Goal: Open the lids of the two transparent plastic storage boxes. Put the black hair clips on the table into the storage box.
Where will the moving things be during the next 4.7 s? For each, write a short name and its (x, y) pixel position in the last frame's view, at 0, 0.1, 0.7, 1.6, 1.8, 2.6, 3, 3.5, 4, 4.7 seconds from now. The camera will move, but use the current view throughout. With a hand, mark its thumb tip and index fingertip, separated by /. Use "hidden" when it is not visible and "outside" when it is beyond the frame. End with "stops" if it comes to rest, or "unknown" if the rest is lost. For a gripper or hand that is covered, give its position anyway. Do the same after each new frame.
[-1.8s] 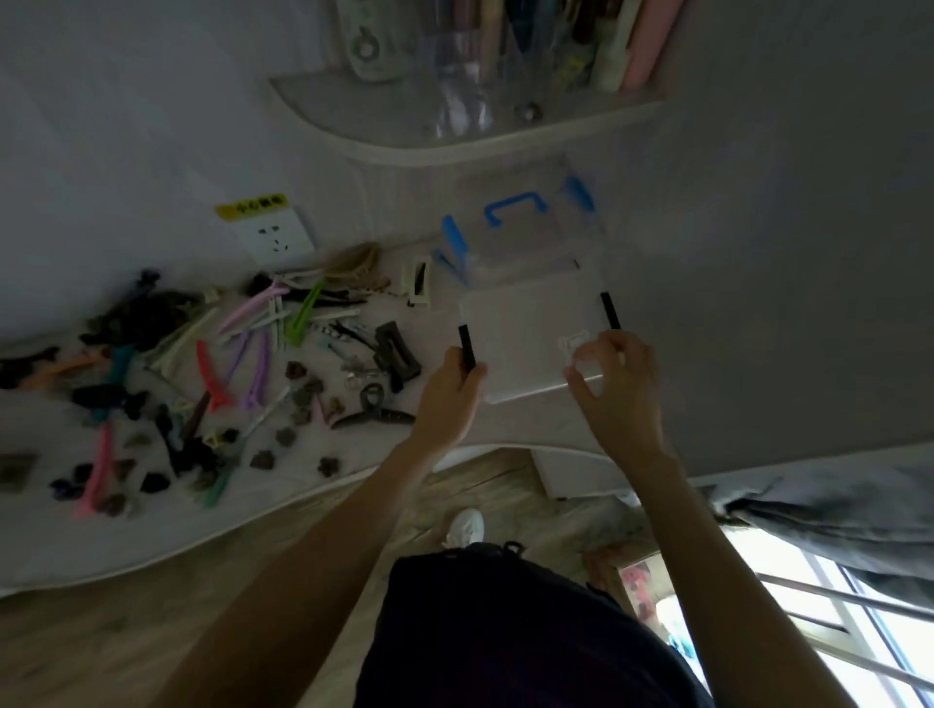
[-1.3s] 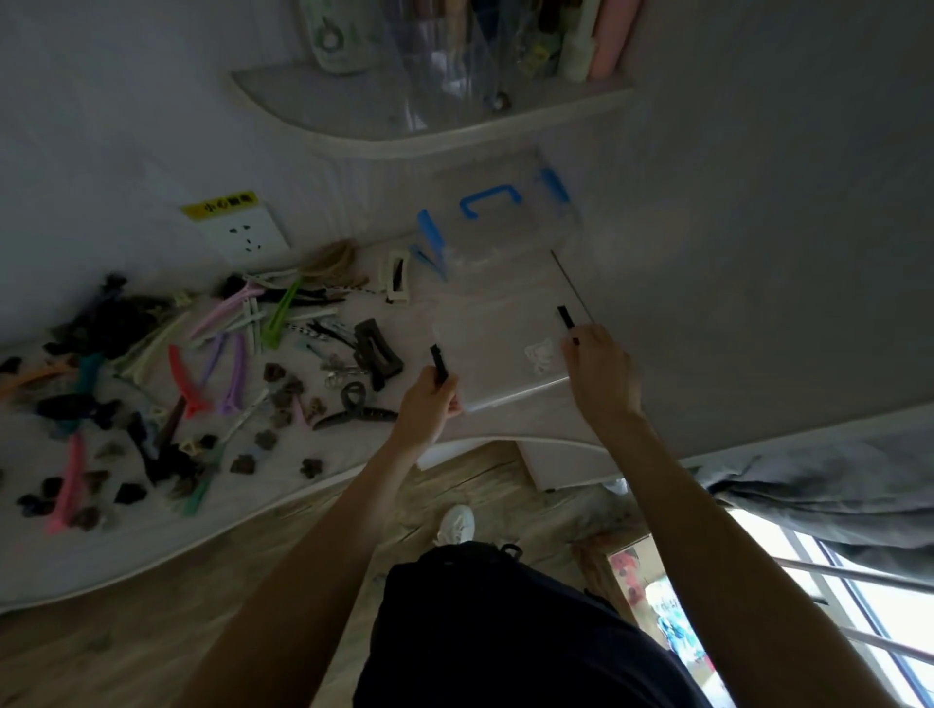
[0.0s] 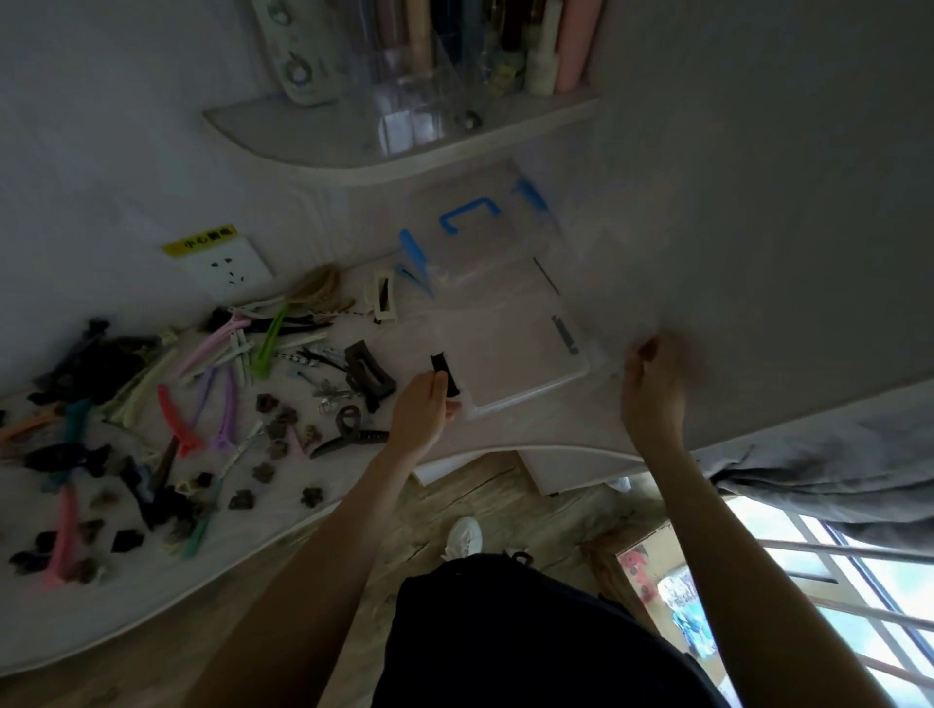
clear box with blue latches: (477, 245) (477, 245) (473, 239) (445, 287) (453, 284) (468, 266) (472, 279) stops
clear lid with blue handle: (471, 219) (471, 219) (471, 219) (451, 265) (456, 265) (556, 219) stops
dark brown rectangular claw clip: (368, 374) (368, 374) (368, 374) (368, 374) (368, 374) (368, 374) (368, 374) (368, 374) (254, 362) (262, 364)
cream rectangular claw clip: (382, 296) (382, 296) (382, 296) (382, 296) (382, 296) (382, 296) (382, 296) (382, 296) (382, 296) (330, 306)
dark brown looped claw clip: (347, 432) (347, 432) (347, 432) (347, 432) (347, 432) (347, 432) (347, 432) (347, 432) (223, 422) (203, 415)
long red clip: (177, 420) (177, 420) (177, 420) (177, 420) (177, 420) (177, 420) (177, 420) (177, 420) (139, 406) (124, 415)
long purple clips: (222, 406) (222, 406) (222, 406) (222, 406) (222, 406) (222, 406) (222, 406) (222, 406) (166, 394) (150, 405)
left hand: (441, 369)/(455, 389) (456, 366)/(466, 390) (433, 251)/(426, 262) (390, 303)/(381, 293) (388, 308)/(380, 295) (404, 291)/(399, 276) (384, 311)/(374, 304) (311, 516)/(257, 478) (232, 450)/(194, 413) (284, 473)/(301, 455)
right hand: (634, 356)/(638, 349) (640, 360)/(652, 347) (509, 286)/(503, 242) (468, 287)/(469, 268) (458, 335)/(444, 316) (588, 260)/(595, 216) (517, 303)/(508, 277) (373, 470)/(390, 372) (226, 439)/(234, 371) (285, 338)/(303, 302)

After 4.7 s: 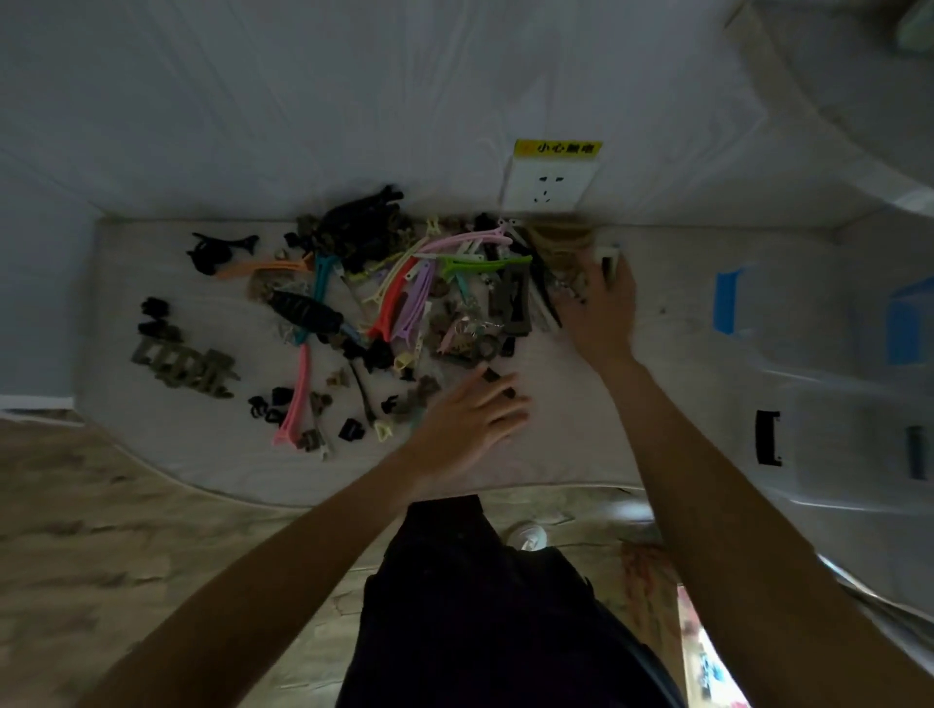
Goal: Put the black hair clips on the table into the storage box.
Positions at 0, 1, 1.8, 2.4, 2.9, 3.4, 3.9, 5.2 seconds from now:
dark brown rectangular claw clip: (509, 299) (515, 310) (809, 280) (747, 328) stops
cream rectangular claw clip: (607, 266) (589, 320) (836, 327) (796, 328) (759, 329) stops
tan claw clip: (559, 241) (559, 241) (559, 241) (559, 241) (559, 241) (546, 283) (547, 287) (923, 331)
large black claw clip: (365, 222) (365, 222) (365, 222) (365, 222) (365, 222) (365, 222) (364, 218) (807, 319)
left hand: (504, 430)/(521, 417) (519, 329)/(504, 282) (824, 298)/(802, 260) (755, 317)/(759, 264) (717, 315)/(715, 292) (472, 284)/(464, 238) (365, 244)/(350, 202) (853, 334)/(820, 272)
right hand: (553, 287)/(581, 248) (588, 333)/(604, 298) (830, 327)/(841, 297) (801, 326)/(800, 307) (829, 323)/(810, 301) (543, 304)/(553, 239) (533, 301)/(537, 269) (912, 332)/outside

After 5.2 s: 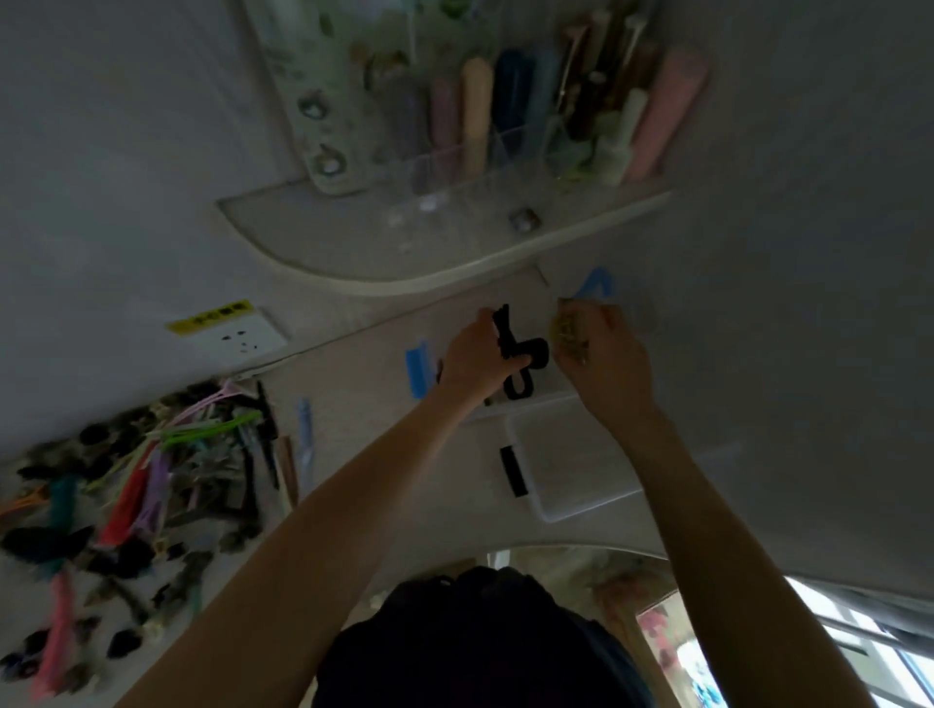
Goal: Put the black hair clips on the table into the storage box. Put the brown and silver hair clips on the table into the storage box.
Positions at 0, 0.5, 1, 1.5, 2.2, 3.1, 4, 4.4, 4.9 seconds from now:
tan claw clip: (571, 336) (541, 343) (536, 357) (532, 371) (532, 371) (532, 371) hidden hidden hidden
black looped claw clip: (43, 545) (43, 545) (43, 545) (43, 545) (60, 547) (252, 424) (466, 374) (458, 382) hidden
dark brown looped claw clip: (211, 505) (211, 505) (211, 505) (211, 505) (190, 508) (402, 427) (527, 352) (498, 365) hidden
left hand: (533, 356)/(497, 315) (487, 362)/(487, 337) (445, 374)/(429, 333) (292, 413)/(293, 386) (65, 574)/(69, 514) (267, 427)/(234, 415) (447, 388)/(453, 379) (153, 517)/(166, 502) outside
right hand: (553, 343)/(565, 308) (530, 352)/(541, 326) (493, 364)/(496, 343) (378, 409)/(372, 393) (191, 520)/(188, 467) (403, 427)/(421, 405) (528, 359)/(523, 340) (287, 485)/(268, 470) (209, 477)/(192, 446)

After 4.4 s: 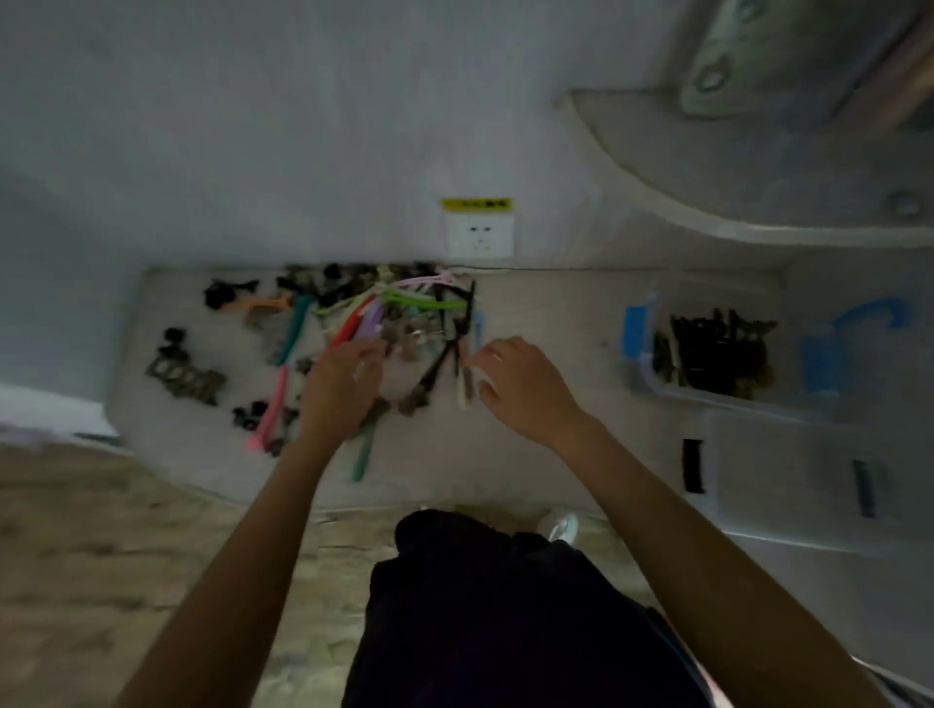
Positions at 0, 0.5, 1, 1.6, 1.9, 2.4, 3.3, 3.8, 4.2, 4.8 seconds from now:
olive brown claw clip: (187, 378) (181, 361) (217, 357) (251, 315) (470, 308) (698, 295) (710, 344) (667, 343) (681, 339) (681, 339)
silver metal claw clip: (271, 336) (271, 336) (273, 344) (349, 278) (565, 354) (823, 370) (773, 342) hidden hidden hidden
left hand: (377, 353)/(386, 346) (218, 364)/(188, 349) (228, 365)/(205, 329) (264, 334)/(235, 292) (480, 344)/(458, 287) (710, 306)/(686, 297) (731, 311)/(712, 282) (657, 340)/(653, 287) (656, 343)/(657, 287) (364, 448)/(332, 415)
right hand: (485, 376)/(470, 357) (407, 343)/(401, 312) (260, 340)/(224, 311) (325, 283)/(339, 274) (582, 331)/(579, 332) (862, 367)/(871, 363) (801, 355)/(797, 330) (676, 350)/(677, 309) (692, 360)/(714, 328) (464, 415)/(470, 370)

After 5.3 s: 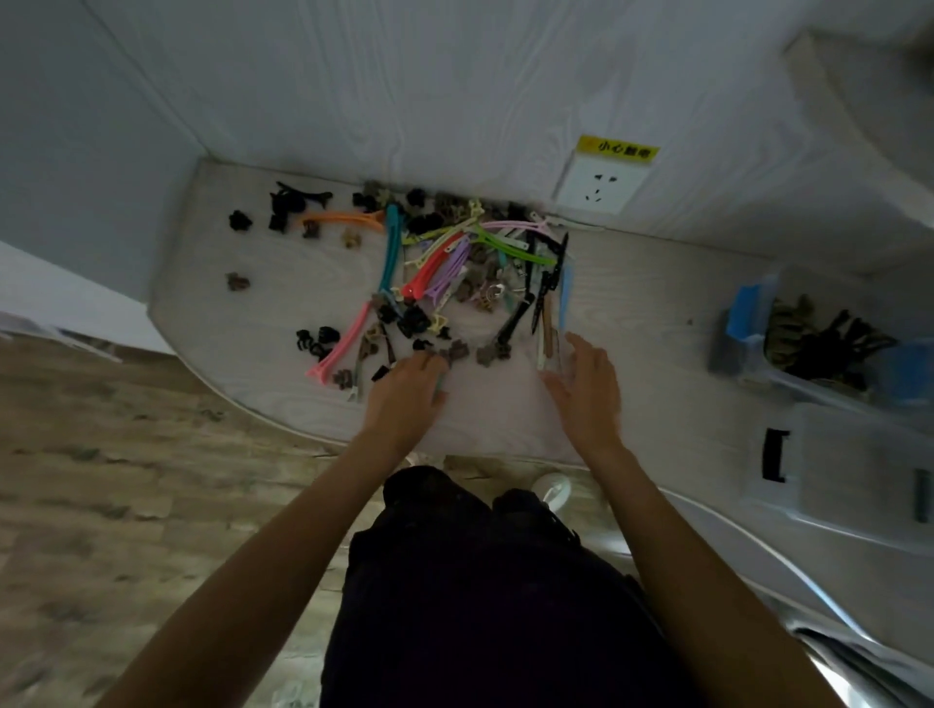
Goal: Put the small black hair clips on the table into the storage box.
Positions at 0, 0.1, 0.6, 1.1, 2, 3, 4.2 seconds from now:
beige and brown slim clips: (547, 333) (547, 333) (551, 320) (556, 328) (570, 310) (800, 452) (758, 464)
slim black hair clip: (515, 318) (515, 318) (515, 318) (520, 312) (520, 294) (832, 441) (766, 422)
left hand: (445, 389)/(442, 367) (444, 383)/(442, 367) (481, 348)/(483, 335) (512, 326)/(507, 292) (495, 301)/(505, 283) (829, 437)/(826, 425) (745, 436)/(737, 413)
right hand: (546, 371)/(569, 334) (563, 371)/(572, 334) (548, 339)/(566, 340) (564, 351)/(583, 337) (541, 363)/(558, 353) (836, 473)/(829, 460) (828, 456)/(807, 435)

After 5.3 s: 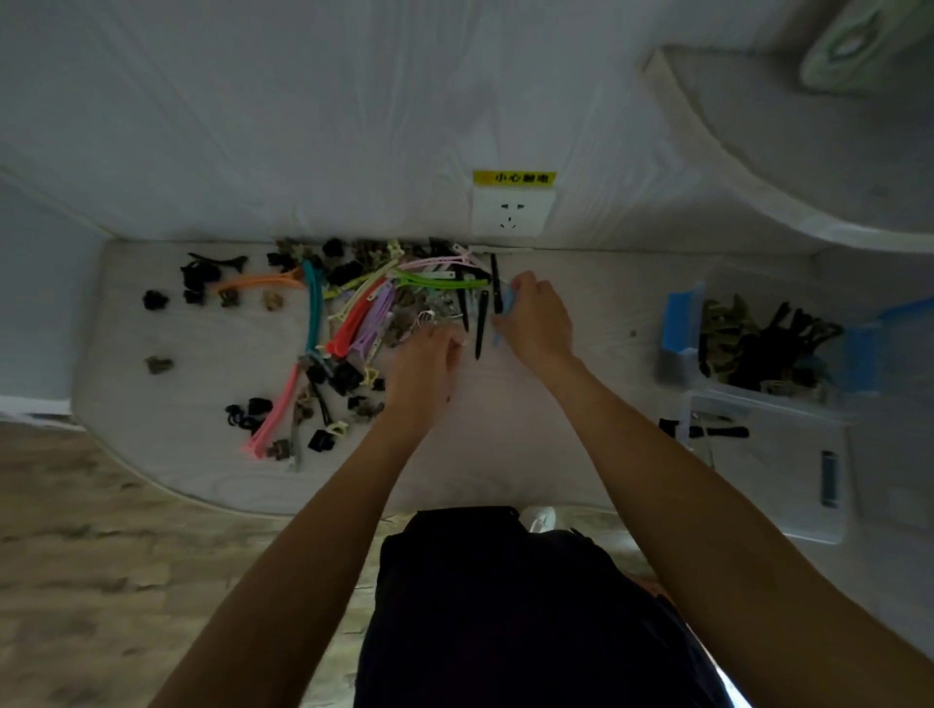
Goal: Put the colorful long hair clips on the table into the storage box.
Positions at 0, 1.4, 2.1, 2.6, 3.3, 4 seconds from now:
light blue slim clip: (506, 304) (518, 325) hidden hidden hidden hidden
bunch of slim black clips: (486, 304) (544, 338) (510, 310) (503, 305) (511, 280) (518, 262)
pale teal slim clip: (463, 309) (471, 324) (441, 308) (438, 255) (455, 259) (457, 227)
long lime green clip: (442, 282) (442, 282) (442, 282) (442, 282) (465, 276) (463, 259)
long light pink clip: (436, 261) (436, 261) (436, 261) (443, 266) (450, 267) (460, 241)
left hand: (452, 345)/(456, 339) (454, 333)/(447, 316) (418, 311)/(424, 304) (439, 282)/(426, 238) (439, 275)/(429, 253) (445, 251)/(438, 246)
right hand: (500, 311)/(513, 292) (528, 330)/(545, 317) (508, 325)/(530, 310) (495, 314)/(511, 297) (512, 287)/(525, 280) (495, 261)/(504, 258)

